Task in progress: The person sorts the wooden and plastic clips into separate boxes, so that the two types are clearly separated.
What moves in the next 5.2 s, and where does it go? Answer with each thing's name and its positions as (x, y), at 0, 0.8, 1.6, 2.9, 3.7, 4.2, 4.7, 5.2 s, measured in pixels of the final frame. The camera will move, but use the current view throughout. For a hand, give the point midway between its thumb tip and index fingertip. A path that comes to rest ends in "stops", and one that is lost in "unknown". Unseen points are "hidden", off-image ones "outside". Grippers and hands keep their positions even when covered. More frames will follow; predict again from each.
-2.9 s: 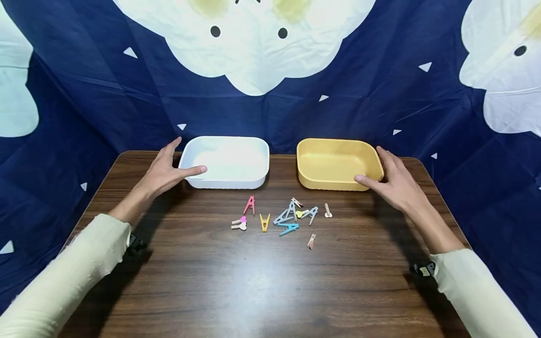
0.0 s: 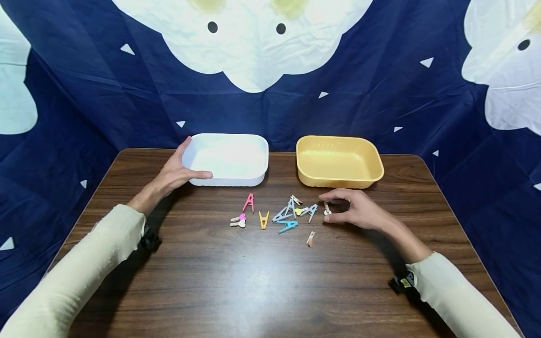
grey plastic clip: (311, 211) (311, 211) (310, 212) (294, 195) (285, 181) (279, 173) (268, 166) (260, 163)
right hand: (316, 209) (306, 209) (303, 214) (290, 197) (280, 184) (273, 176) (263, 169) (255, 166)

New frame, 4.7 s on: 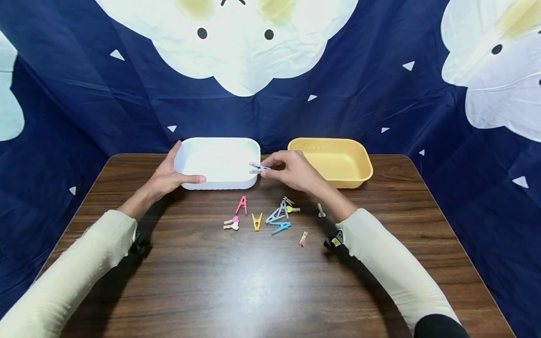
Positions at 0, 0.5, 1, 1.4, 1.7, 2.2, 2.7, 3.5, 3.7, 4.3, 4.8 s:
grey plastic clip: (260, 168) (252, 165) (242, 161) (238, 156) (234, 154) (225, 151) (222, 150) (223, 171) stops
right hand: (254, 171) (247, 168) (238, 163) (234, 159) (230, 156) (222, 152) (218, 151) (213, 151) (216, 152) (218, 156) (220, 163)

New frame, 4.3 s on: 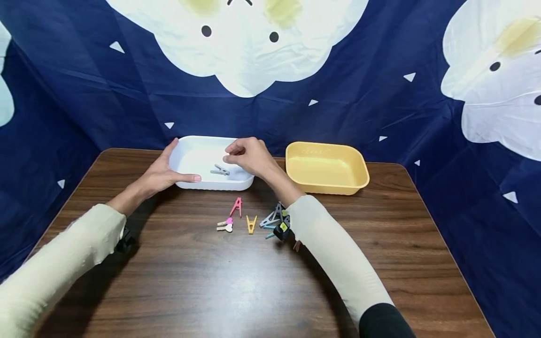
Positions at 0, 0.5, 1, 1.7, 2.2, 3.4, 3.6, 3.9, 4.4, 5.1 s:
right hand: (217, 156) (218, 163) (225, 172) (241, 181) (246, 189) (268, 214) (269, 220) (273, 224) (273, 231) (272, 233)

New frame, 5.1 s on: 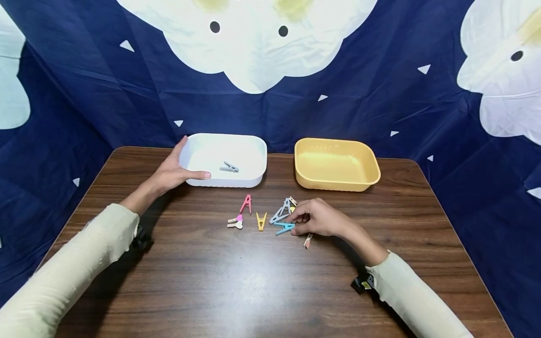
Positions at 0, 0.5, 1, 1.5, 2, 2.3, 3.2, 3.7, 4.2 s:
turquoise plastic clip: (286, 227) (285, 226) (280, 218) (273, 207) (265, 194) (262, 186) (252, 168) (250, 162) hidden
right hand: (282, 230) (281, 229) (278, 222) (270, 212) (262, 199) (258, 191) (249, 173) (247, 167) unknown

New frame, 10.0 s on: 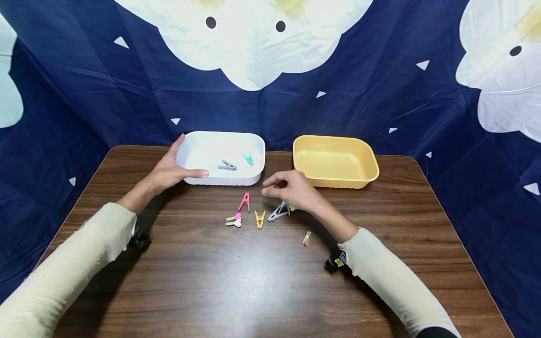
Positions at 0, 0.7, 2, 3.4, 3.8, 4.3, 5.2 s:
right hand: (256, 190) (263, 202) (276, 202) (279, 219) (276, 223) (275, 223) (271, 217)

